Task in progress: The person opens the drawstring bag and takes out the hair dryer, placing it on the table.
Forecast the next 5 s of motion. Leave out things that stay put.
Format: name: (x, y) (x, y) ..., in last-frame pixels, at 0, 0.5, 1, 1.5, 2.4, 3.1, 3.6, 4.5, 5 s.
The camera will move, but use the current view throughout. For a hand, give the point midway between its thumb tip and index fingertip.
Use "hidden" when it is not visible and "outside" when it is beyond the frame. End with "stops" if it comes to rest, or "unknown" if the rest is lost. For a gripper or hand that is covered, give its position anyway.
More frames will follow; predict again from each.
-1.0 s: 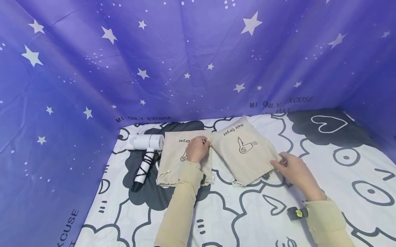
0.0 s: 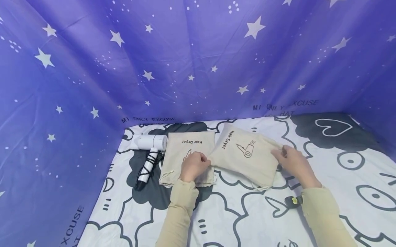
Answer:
black hair dryer: hidden hidden hidden hidden hidden (280, 153) (287, 155) (288, 153) (289, 151)
left hand: (214, 163) (218, 152) (219, 154) (219, 160) (219, 155) (219, 156) (218, 156) (218, 155) (219, 151)
right hand: (282, 153) (280, 158) (278, 153) (269, 145) (279, 149) (279, 154) (298, 154) (299, 152) (303, 151)

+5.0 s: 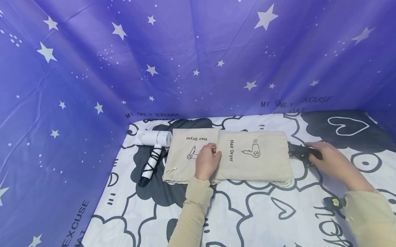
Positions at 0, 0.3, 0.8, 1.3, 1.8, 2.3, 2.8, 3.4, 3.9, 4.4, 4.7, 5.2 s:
black hair dryer: (298, 151) (296, 149) (296, 149) (297, 149) (299, 148) (299, 147) (300, 148) (301, 148) (312, 143) (313, 142) (322, 138) (329, 136)
left hand: (224, 149) (236, 153) (240, 162) (239, 162) (235, 162) (236, 163) (236, 163) (233, 162) (241, 164) (250, 172) stops
right hand: (313, 151) (301, 150) (303, 150) (310, 150) (316, 150) (317, 149) (318, 150) (324, 154) (338, 155) (339, 154) (343, 152) (349, 150)

